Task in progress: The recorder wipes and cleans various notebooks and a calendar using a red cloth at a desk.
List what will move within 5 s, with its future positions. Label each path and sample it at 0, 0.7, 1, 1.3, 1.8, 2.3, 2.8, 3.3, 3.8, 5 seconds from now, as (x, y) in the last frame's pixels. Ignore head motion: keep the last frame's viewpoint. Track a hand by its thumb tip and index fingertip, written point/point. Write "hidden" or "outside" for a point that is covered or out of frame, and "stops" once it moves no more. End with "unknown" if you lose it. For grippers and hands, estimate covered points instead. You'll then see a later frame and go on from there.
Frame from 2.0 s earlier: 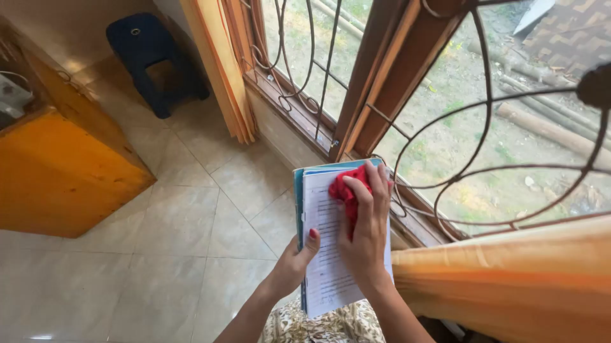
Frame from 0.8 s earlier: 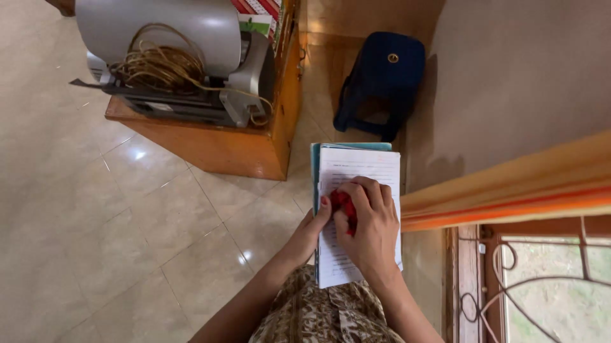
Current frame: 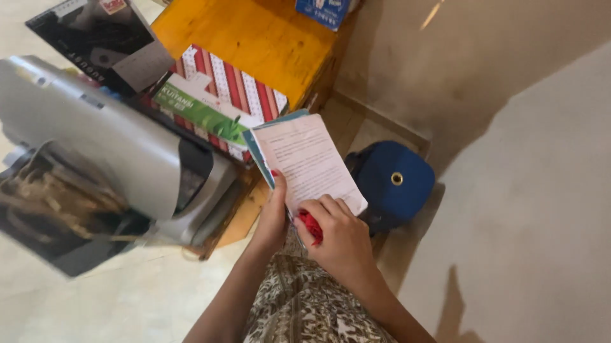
red cloth: (310, 227) (295, 59) (291, 50) (292, 53) (292, 50) (290, 17) (334, 46) (363, 84) (357, 91) (344, 113)
white coverless paper booklet: (307, 170) (285, 44) (279, 39) (282, 34) (274, 20) (291, 53) (337, 77) (367, 114) (353, 125) (354, 142)
blue astronaut notebook: hidden hidden hidden (252, 50) (270, 63) stops
teal Workout cartoon notebook: (284, 117) (252, 29) (248, 34) (249, 46) (258, 84) stops
Woof puppy notebook: (254, 151) (244, 60) (247, 65) (249, 77) (256, 94) stops
left hand: (273, 173)/(302, 174) (267, 49)/(280, 55) (265, 50)/(274, 54) (273, 63)/(270, 64) (276, 51)/(266, 58) (283, 69)/(283, 70) (328, 88)/(328, 81) (361, 120)/(354, 115) (342, 144)/(340, 134) (329, 149)/(331, 139)
right hand: (300, 220)/(304, 212) (288, 60)/(288, 44) (288, 50)/(290, 45) (292, 58)/(288, 53) (290, 54)/(284, 49) (283, 21)/(276, 17) (332, 52)/(327, 39) (361, 88)/(357, 75) (356, 94)/(350, 88) (341, 120)/(328, 113)

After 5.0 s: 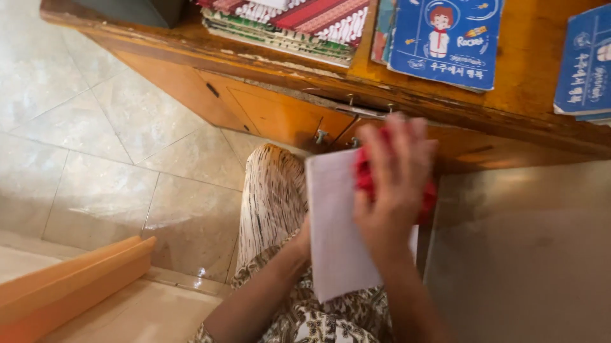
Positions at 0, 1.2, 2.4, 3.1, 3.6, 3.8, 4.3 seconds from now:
red cloth: (382, 176) outside outside outside outside (548, 114) (439, 144)
white coverless paper booklet: (348, 224) outside outside outside outside stops
blue astronaut notebook: (447, 33) (447, 33) (447, 33) (447, 33) (447, 33) (447, 33) (459, 56)
left hand: (325, 182)/(347, 183) outside/(601, 60) (596, 95)/outside outside outside (543, 104)/(544, 54) (366, 157)/(387, 138)
right hand: (366, 175)/(366, 134) outside outside outside outside (545, 95)/(590, 50) (450, 116)/(456, 92)

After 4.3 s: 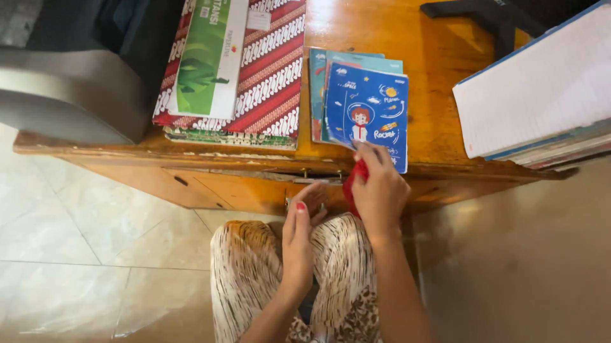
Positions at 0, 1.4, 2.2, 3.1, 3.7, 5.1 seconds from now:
red cloth: (356, 183) (309, 272) (345, 223) (356, 261) (421, 258) (349, 258)
blue astronaut notebook: (368, 114) (323, 235) (329, 293) (332, 233) (370, 220) (356, 249)
left hand: (300, 204)/(317, 186) (265, 240)/(304, 239) (282, 273)/(331, 243) (281, 248)/(308, 238) (315, 237)/(288, 192) (316, 246)/(344, 242)
right hand: (357, 161)/(356, 143) (296, 272)/(287, 249) (331, 224)/(326, 208) (354, 253)/(351, 236) (392, 244)/(398, 225) (339, 246)/(342, 232)

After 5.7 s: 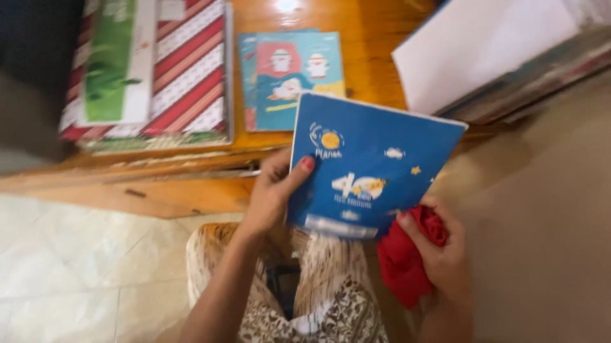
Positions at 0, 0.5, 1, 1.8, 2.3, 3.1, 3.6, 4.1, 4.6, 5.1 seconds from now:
red cloth: (409, 255) (419, 130) (419, 133) (418, 133) (291, 161) (321, 298) (272, 269) (282, 240) (264, 239) (262, 240)
blue astronaut notebook: (368, 170) (436, 47) (461, 52) (450, 67) stops
teal Workout cartoon notebook: (298, 78) (298, 78) (298, 78) (298, 78) (298, 78) (297, 217) (265, 232) (273, 238) (305, 236) (306, 247)
left hand: (302, 161)/(313, 148) (413, 77)/(408, 41) (422, 87)/(414, 49) (401, 109)/(381, 65) (246, 182)/(238, 153) (216, 223)/(276, 207) (208, 261)/(247, 243) (227, 270)/(259, 254) (229, 263)/(277, 237) (224, 265)/(273, 253)
right hand: (402, 217)/(404, 208) (439, 101)/(456, 97) (435, 109)/(457, 106) (417, 115)/(423, 94) (281, 138)/(283, 107) (310, 265)/(308, 247) (280, 273)/(263, 244) (288, 245)/(273, 217) (258, 250)/(246, 223) (270, 228)/(249, 208)

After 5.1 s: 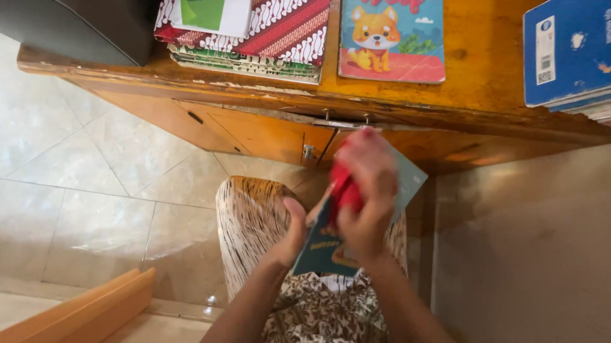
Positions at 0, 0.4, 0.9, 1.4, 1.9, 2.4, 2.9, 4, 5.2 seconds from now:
red cloth: (346, 189) (316, 210) (338, 184) (326, 221) (335, 219) (430, 211) (347, 242) (316, 210) outside
teal Workout cartoon notebook: (355, 208) (347, 187) (354, 184) (316, 153) (332, 149) (365, 131) (317, 155) (317, 172) hidden
left hand: (281, 204)/(327, 205) (277, 200)/(320, 195) (300, 199)/(326, 200) (265, 171)/(294, 159) (285, 172)/(310, 162) (306, 165)/(285, 115) (243, 170)/(296, 152) (301, 219)/(322, 193) unknown
right hand: (352, 179)/(344, 153) (308, 221)/(300, 191) (337, 199)/(320, 161) (314, 233)/(303, 207) (326, 226)/(321, 190) (419, 194)/(437, 164) (356, 241)/(349, 200) (310, 223)/(325, 186) outside

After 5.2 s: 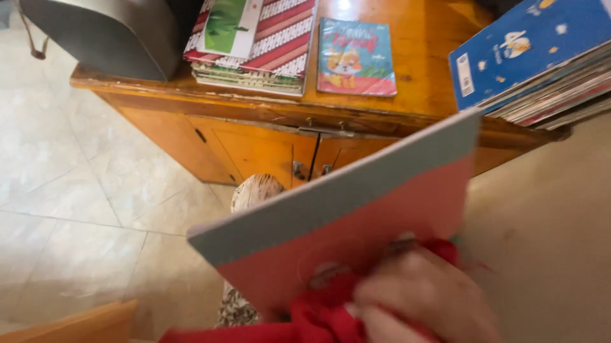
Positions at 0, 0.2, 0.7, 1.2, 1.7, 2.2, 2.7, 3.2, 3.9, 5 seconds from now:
red cloth: (329, 314) (283, 329) (331, 181) (314, 179) (311, 177) (313, 160) (332, 159) (351, 185) (320, 229) (327, 188)
teal Workout cartoon notebook: hidden hidden (333, 232) (331, 204) (330, 195) (340, 206) (321, 195) (290, 173) (307, 158) (317, 181)
right hand: (358, 307)/(372, 294) (352, 326)/(348, 316) (338, 202)/(332, 159) (308, 200)/(298, 168) (310, 198)/(297, 168) (301, 181)/(295, 150) (328, 182)/(325, 143) (347, 189)/(350, 171) (336, 244)/(320, 208) (327, 212)/(305, 177)

